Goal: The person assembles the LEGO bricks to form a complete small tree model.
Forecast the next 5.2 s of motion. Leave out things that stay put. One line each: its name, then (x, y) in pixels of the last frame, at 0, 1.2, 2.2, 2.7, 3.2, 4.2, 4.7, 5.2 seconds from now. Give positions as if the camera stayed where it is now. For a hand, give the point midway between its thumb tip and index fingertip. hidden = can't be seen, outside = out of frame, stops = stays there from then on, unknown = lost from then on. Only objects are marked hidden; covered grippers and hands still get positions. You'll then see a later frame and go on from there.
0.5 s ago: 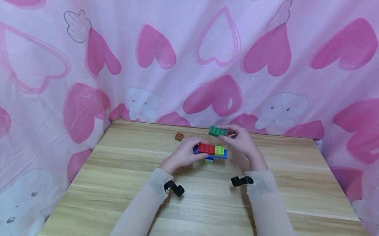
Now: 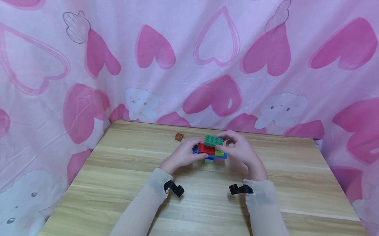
right hand: (217, 142) (214, 148) stops

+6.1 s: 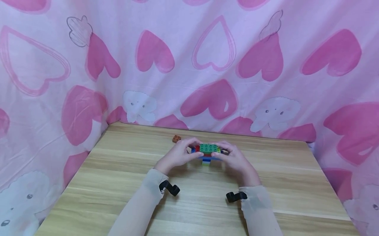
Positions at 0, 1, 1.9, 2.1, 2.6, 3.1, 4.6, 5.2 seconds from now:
left hand: (204, 150) (203, 150) (192, 140) (186, 136) (179, 136) (179, 139) (176, 140) (178, 134)

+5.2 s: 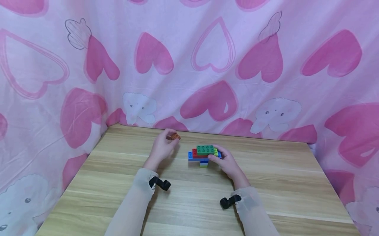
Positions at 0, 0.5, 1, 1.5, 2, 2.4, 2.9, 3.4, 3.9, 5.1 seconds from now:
small orange-brown LEGO brick: (175, 136) (182, 133) (191, 135) (200, 141) (204, 146) stops
left hand: (177, 136) (184, 132) (193, 135) (202, 142) (207, 147) (208, 148) (208, 148) (208, 148) (208, 149) (196, 152)

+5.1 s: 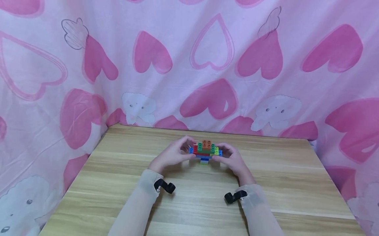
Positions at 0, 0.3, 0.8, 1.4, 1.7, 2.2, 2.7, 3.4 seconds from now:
green LEGO brick: (206, 150) (206, 149) (206, 147) (207, 144) (206, 142) (205, 140) (204, 141) (203, 144)
small orange-brown LEGO brick: (207, 145) (206, 144) (207, 142) (207, 138) (206, 136) (206, 135) (204, 136) (203, 139)

